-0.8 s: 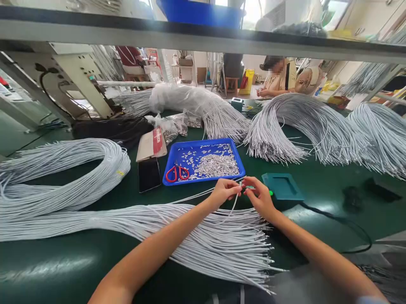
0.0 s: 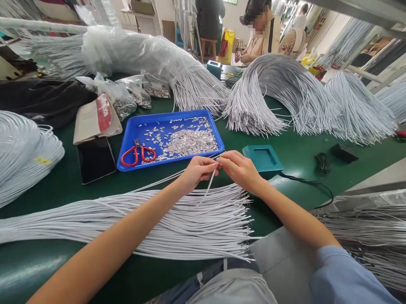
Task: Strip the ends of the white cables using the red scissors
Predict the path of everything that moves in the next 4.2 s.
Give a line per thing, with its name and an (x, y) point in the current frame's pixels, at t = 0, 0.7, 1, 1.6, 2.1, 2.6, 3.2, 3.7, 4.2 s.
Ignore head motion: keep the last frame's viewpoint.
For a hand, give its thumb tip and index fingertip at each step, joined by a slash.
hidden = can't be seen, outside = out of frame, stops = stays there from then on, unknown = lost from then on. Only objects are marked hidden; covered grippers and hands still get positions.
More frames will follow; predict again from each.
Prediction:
single white cable: (176, 175) (174, 177) (172, 177) (173, 181) (176, 176) (178, 177) (178, 176) (175, 176) (165, 183)
left hand: (222, 165)/(221, 170) (222, 168)/(222, 173) (219, 165)/(222, 170) (226, 168)/(225, 177) (218, 166)/(220, 157) (219, 169)/(219, 162) (220, 169)/(219, 163) (216, 169)/(217, 162) (216, 161)/(214, 162)
right hand: (223, 164)/(215, 163) (223, 164)/(225, 170) (226, 161)/(225, 164) (225, 165)/(224, 170) (235, 156)/(231, 150) (232, 166)/(234, 166) (232, 164)/(235, 168) (237, 150)/(234, 150) (226, 166)/(218, 165)

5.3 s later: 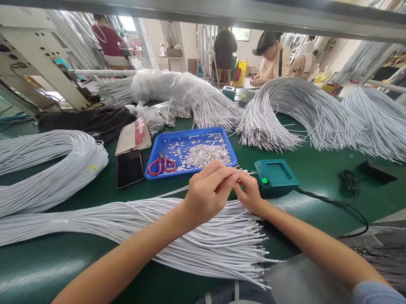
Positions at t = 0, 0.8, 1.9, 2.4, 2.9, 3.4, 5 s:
single white cable: (180, 190) (179, 191) (200, 183) (186, 189) (193, 187) (192, 192) hidden
left hand: (235, 176)/(240, 177) (236, 186)/(228, 192) (254, 211)/(251, 216) (242, 176)/(239, 184) (241, 179)/(240, 182) (244, 187)/(245, 187) unknown
right hand: (235, 180)/(229, 183) (232, 187)/(227, 192) (233, 178)/(228, 177) (240, 174)/(237, 176) (250, 162)/(249, 164) (241, 181)/(244, 172) unknown

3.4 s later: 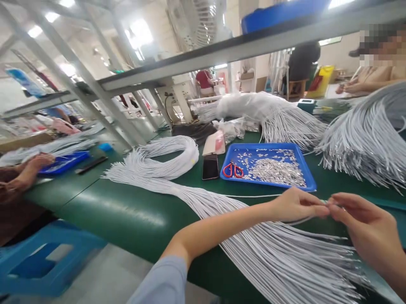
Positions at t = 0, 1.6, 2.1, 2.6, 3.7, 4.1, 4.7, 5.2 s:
single white cable: (260, 196) hidden hidden (254, 191) (269, 190) (266, 190) stops

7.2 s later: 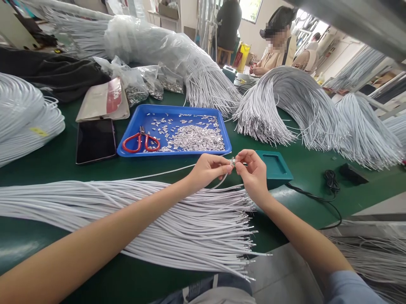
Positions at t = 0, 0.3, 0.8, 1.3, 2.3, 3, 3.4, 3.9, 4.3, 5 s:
single white cable: (183, 168) (184, 168) (184, 168) (183, 168) (181, 168) (181, 169) (170, 172) (163, 174) (165, 174) (171, 170)
left hand: (236, 168)/(234, 171) (236, 168)/(233, 175) (239, 170)/(231, 179) (239, 173)/(235, 174) (238, 170)/(233, 173) (236, 169)/(231, 175) (230, 162)/(230, 169) (237, 166)/(232, 176) (226, 163)/(227, 170) (223, 165)/(221, 168)
right hand: (236, 162)/(238, 157) (239, 162)/(238, 152) (233, 164)/(239, 160) (233, 164)/(243, 161) (235, 163)/(240, 162) (232, 164)/(243, 166) (239, 161)/(237, 154) (236, 165)/(229, 166) (232, 164)/(234, 171) (218, 192)/(217, 196)

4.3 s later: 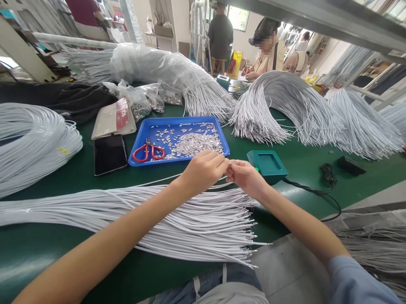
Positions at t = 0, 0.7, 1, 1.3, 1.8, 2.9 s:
single white cable: (171, 177) (176, 175) (180, 174) (182, 173) (181, 173) (179, 177)
left hand: (224, 164)/(225, 170) (222, 166)/(221, 169) (220, 166)/(223, 160) (221, 169)/(224, 163) (222, 169)/(222, 164) (223, 178)/(225, 171)
right hand: (229, 164)/(232, 170) (220, 191)/(219, 195) (236, 169)/(240, 162) (236, 168)/(240, 166) (235, 167)/(240, 170) (238, 156)/(230, 158)

